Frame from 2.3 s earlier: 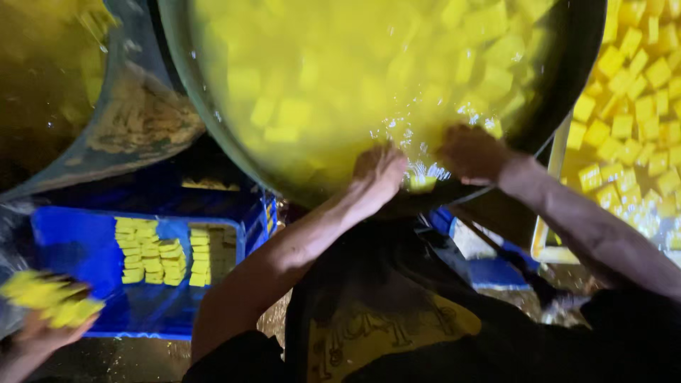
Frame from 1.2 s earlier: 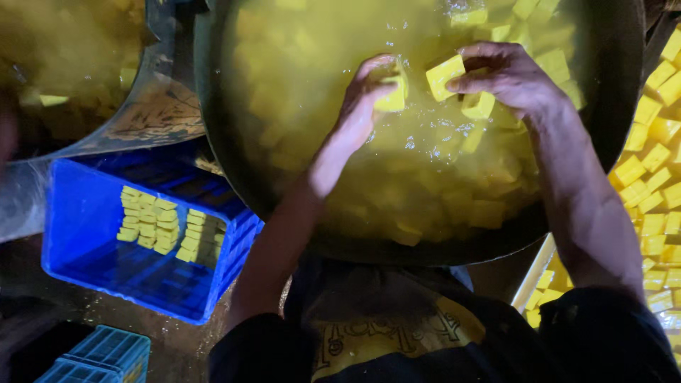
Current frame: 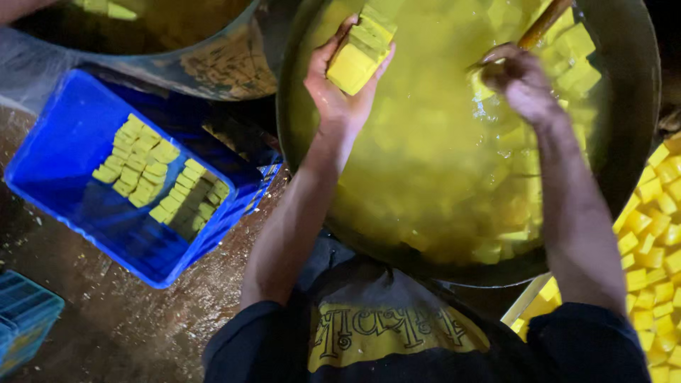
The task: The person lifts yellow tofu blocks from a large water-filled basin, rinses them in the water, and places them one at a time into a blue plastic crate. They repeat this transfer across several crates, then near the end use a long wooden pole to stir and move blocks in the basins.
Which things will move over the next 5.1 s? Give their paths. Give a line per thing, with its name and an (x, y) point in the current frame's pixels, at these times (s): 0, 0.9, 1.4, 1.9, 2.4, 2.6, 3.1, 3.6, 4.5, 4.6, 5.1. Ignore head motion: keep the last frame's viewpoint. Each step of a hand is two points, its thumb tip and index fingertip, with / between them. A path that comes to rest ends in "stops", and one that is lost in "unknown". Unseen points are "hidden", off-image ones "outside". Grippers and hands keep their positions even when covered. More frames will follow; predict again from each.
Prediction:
stack of yellow tofu blocks: (360, 53) (244, 120) (215, 185) (134, 164) (146, 192) hidden hidden hidden hidden hidden hidden
stack of yellow tofu blocks: hidden hidden hidden hidden hidden hidden hidden hidden (472, 165) (488, 148) (497, 128)
left hand: (329, 44)/(349, 23) (219, 117)/(226, 94) (201, 164)/(222, 148) (194, 180)/(194, 180) (216, 194)/(210, 194) (223, 202)/(207, 202) (234, 192)/(217, 174) (428, 211)/(438, 197) (462, 161)/(481, 149) (472, 143)/(489, 137) (489, 132)/(509, 117)
right hand: (480, 78)/(478, 59) (292, 140)/(283, 124) (187, 201)/(173, 158) (120, 153)/(124, 161) (127, 202)/(150, 192) (134, 180)/(148, 166) (249, 213)/(245, 205) (502, 233)/(510, 214) (539, 149)/(552, 138) (531, 141)/(545, 124) (556, 132)/(546, 124)

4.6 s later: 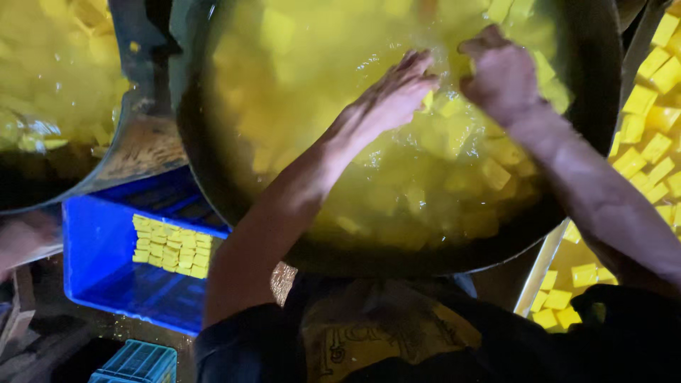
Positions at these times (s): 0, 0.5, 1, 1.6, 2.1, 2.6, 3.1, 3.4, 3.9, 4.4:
stack of yellow tofu blocks: (427, 100) (418, 83) (421, 75) (318, 53) (248, 104) (181, 201) (195, 252) (215, 235) (246, 224) hidden
left hand: (408, 102)/(423, 89) (413, 89)/(423, 67) (396, 48)/(412, 33) (279, 47)/(296, 26) (212, 105)/(219, 85) (156, 218)/(153, 188) (195, 237)/(201, 210) (200, 236)/(211, 208) (260, 212)/(258, 212) (247, 232)/(228, 227)
right hand: (460, 80)/(466, 56) (485, 58)/(476, 50) (420, 61)/(430, 41) (474, 93)/(456, 73) (389, 127)/(395, 115) (265, 203)/(251, 178) (180, 275)/(120, 248) (180, 256)/(194, 241) (214, 250)/(216, 226) (341, 273)/(338, 245)

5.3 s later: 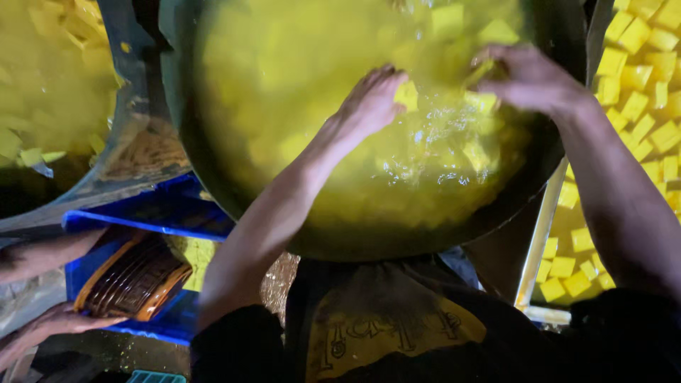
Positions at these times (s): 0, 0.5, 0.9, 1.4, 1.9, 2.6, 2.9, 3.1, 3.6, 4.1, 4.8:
stack of yellow tofu blocks: (405, 97) (411, 91) (412, 69) (399, 56) (314, 61) (150, 223) (201, 231) (210, 250) (215, 275) (229, 266) hidden
left hand: (400, 109)/(406, 79) (407, 101)/(406, 69) (396, 47)/(403, 28) (369, 39)/(386, 19) (278, 58)/(290, 32) (125, 248)/(114, 213) (178, 239)/(173, 212) (207, 239)/(208, 214) (206, 287)/(217, 258) (226, 271)/(219, 269) (194, 240)/(173, 235)
right hand: (473, 91)/(472, 72) (454, 58)/(451, 24) (433, 73)/(439, 51) (446, 55)/(454, 43) (431, 101)/(440, 92) (368, 155)/(355, 135) (235, 243)/(219, 226) (194, 274)/(180, 261) (192, 296)/(202, 284) (220, 266)/(217, 257) (231, 286)/(213, 269)

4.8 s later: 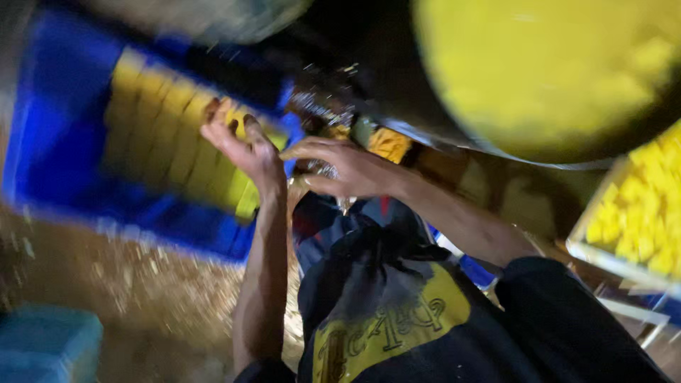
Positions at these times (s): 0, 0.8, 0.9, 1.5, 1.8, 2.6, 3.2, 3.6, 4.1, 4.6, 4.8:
stack of yellow tofu blocks: hidden hidden hidden outside outside outside outside outside (305, 68) (263, 134) (248, 143)
left hand: (249, 121)/(225, 104) (439, 129)/(440, 115) (444, 122)/(443, 103) outside outside outside outside outside (273, 80)/(262, 34) (260, 117)/(263, 85) (222, 129)/(252, 99)
right hand: (310, 183)/(288, 158) (535, 122)/(526, 103) (615, 86)/(596, 60) (565, 28)/outside (574, 39)/(566, 16) (594, 0)/outside (584, 13)/outside (478, 34)/(487, 5) (444, 67)/(422, 44) (270, 145)/(227, 91) (238, 155)/(224, 139)

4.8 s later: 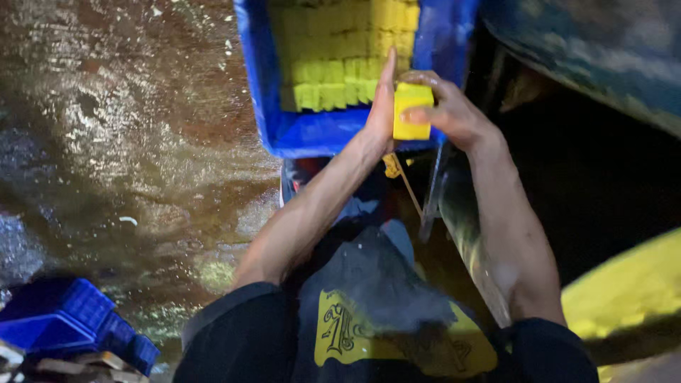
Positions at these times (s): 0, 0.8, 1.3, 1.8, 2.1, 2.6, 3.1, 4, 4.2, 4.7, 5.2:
stack of yellow tofu blocks: (413, 111) (415, 89) hidden hidden hidden hidden hidden hidden hidden hidden hidden
stack of yellow tofu blocks: hidden hidden hidden hidden (543, 240) (555, 238) (604, 217) (667, 205) (678, 218) (639, 208) (514, 163)
left hand: (393, 51)/(431, 68) (378, 57)/(374, 39) (516, 286)/(540, 281) (488, 242)/(504, 235) (540, 246)/(558, 244) (575, 249)/(574, 240) (646, 221)/(649, 212) outside outside (639, 208)/outside (510, 137)/(536, 105)
right hand: (404, 112)/(397, 71) (404, 131)/(423, 97) (525, 303)/(544, 297) (544, 308)/(551, 287) (618, 265)/(611, 257) (658, 195)/(672, 193) (638, 279)/(643, 261) (680, 215)/outside (649, 187)/(663, 191) (678, 218)/(677, 206) (542, 218)/(555, 201)

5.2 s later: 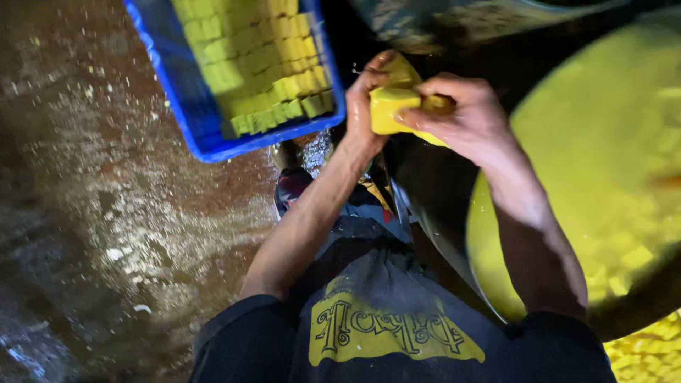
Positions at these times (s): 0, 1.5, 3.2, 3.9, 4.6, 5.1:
stack of yellow tofu blocks: (397, 100) (300, 96) hidden hidden hidden hidden
stack of yellow tofu blocks: hidden hidden hidden (593, 97) (573, 159) (566, 121)
left hand: (379, 77)/(394, 52) (274, 104)/(261, 81) (540, 121)/(567, 100) (608, 92)/(626, 70) (578, 126)/(593, 127) (557, 95)/(599, 84)
right hand: (412, 119)/(417, 103) (335, 145)/(334, 120) (606, 112)/(614, 114) (640, 160)/(639, 151) (597, 162)/(604, 156) (613, 97)/(623, 80)

